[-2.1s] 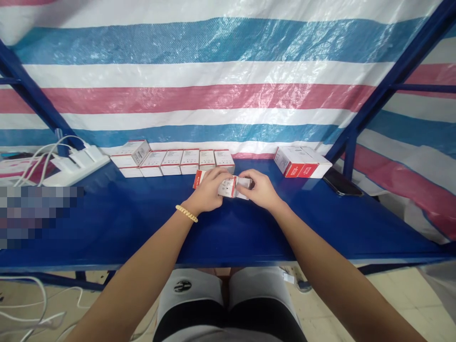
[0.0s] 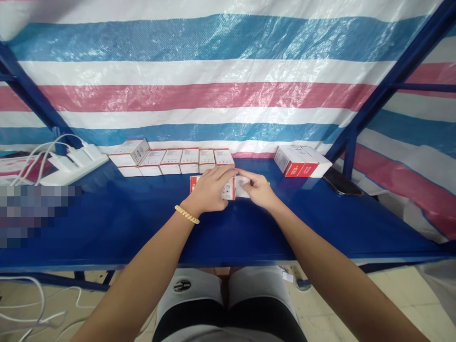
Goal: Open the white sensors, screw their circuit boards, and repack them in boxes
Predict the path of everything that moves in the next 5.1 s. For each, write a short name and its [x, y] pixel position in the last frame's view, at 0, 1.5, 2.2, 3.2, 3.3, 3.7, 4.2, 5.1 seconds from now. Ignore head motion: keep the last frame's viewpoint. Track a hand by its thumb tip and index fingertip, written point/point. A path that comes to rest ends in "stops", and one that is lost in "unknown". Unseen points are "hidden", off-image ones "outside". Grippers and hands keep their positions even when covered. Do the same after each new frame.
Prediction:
small white and red cardboard box: [224, 188] [213, 169] [219, 175] [228, 167] [239, 156] [231, 168] [224, 162] [216, 166]
left hand: [224, 196]/[240, 171] [222, 178]/[207, 153] [227, 181]/[221, 159] [237, 185]/[241, 168] [239, 181]/[221, 153] [234, 172]/[228, 168] [226, 167]/[223, 156] [206, 160]/[216, 167]
right hand: [244, 184]/[231, 169] [233, 188]/[224, 174] [237, 180]/[232, 167] [235, 180]/[235, 169] [245, 170]/[241, 162] [237, 183]/[233, 170] [234, 182]/[232, 172] [229, 178]/[232, 180]

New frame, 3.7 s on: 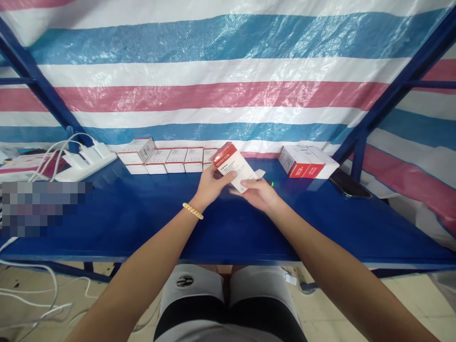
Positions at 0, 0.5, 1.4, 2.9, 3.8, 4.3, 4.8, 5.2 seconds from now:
small white and red cardboard box: [234, 167] [227, 161] [220, 165] [197, 157] [194, 180] [167, 185] [149, 190] [149, 190]
white sensor: hidden hidden hidden [258, 156] [265, 158] [252, 170] [235, 171] [218, 170]
left hand: [237, 171]/[232, 167] [230, 166]/[226, 155] [210, 159]/[220, 166] [194, 152]/[192, 154] [194, 166]/[184, 157] [205, 183]/[204, 180] [244, 185]/[238, 167] [224, 179]/[219, 164]
right hand: [240, 182]/[237, 169] [238, 181]/[235, 171] [232, 177]/[235, 179] [270, 159]/[269, 157] [269, 167]/[272, 159] [250, 181]/[251, 165] [232, 196]/[232, 165] [248, 177]/[246, 171]

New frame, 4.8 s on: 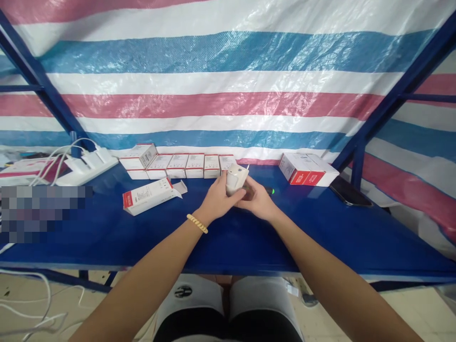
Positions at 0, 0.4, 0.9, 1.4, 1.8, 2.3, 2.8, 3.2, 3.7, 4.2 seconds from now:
white sensor: [236, 179] [219, 177] [224, 185] [232, 186] [229, 185] [221, 180] [230, 187] [228, 189] [227, 187] [228, 186]
left hand: [245, 193]/[239, 174] [225, 186]/[220, 171] [225, 184]/[231, 178] [231, 199]/[232, 176] [227, 195]/[230, 173] [215, 189]/[221, 170] [226, 202]/[227, 177] [222, 202]/[222, 184] [221, 198]/[220, 179] [220, 196]/[222, 177]
right hand: [233, 203]/[233, 172] [249, 184]/[247, 179] [247, 184]/[246, 179] [238, 190]/[240, 180] [251, 179]/[252, 184] [304, 169]/[307, 172] [317, 171]/[322, 174] [319, 170]/[323, 173] stops

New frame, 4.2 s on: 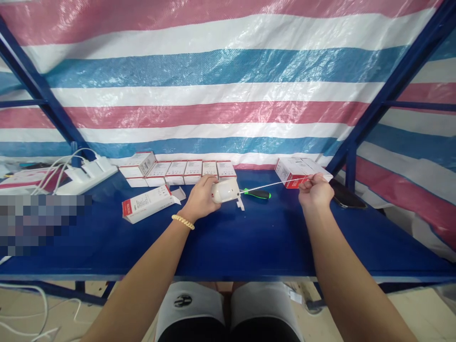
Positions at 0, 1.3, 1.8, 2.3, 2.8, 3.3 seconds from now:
white sensor: [226, 191] [226, 187] [220, 179] [210, 191] [223, 192] [234, 192]
left hand: [218, 201]/[220, 183] [226, 199]/[220, 180] [226, 192]/[215, 177] [214, 177]/[214, 179] [220, 181]/[217, 180] [221, 179]/[216, 175]
right hand: [315, 173]/[316, 175] [256, 176]/[258, 176] [245, 185]/[248, 175] [247, 192]/[246, 188] [227, 211]/[230, 187] [231, 197]/[234, 191]

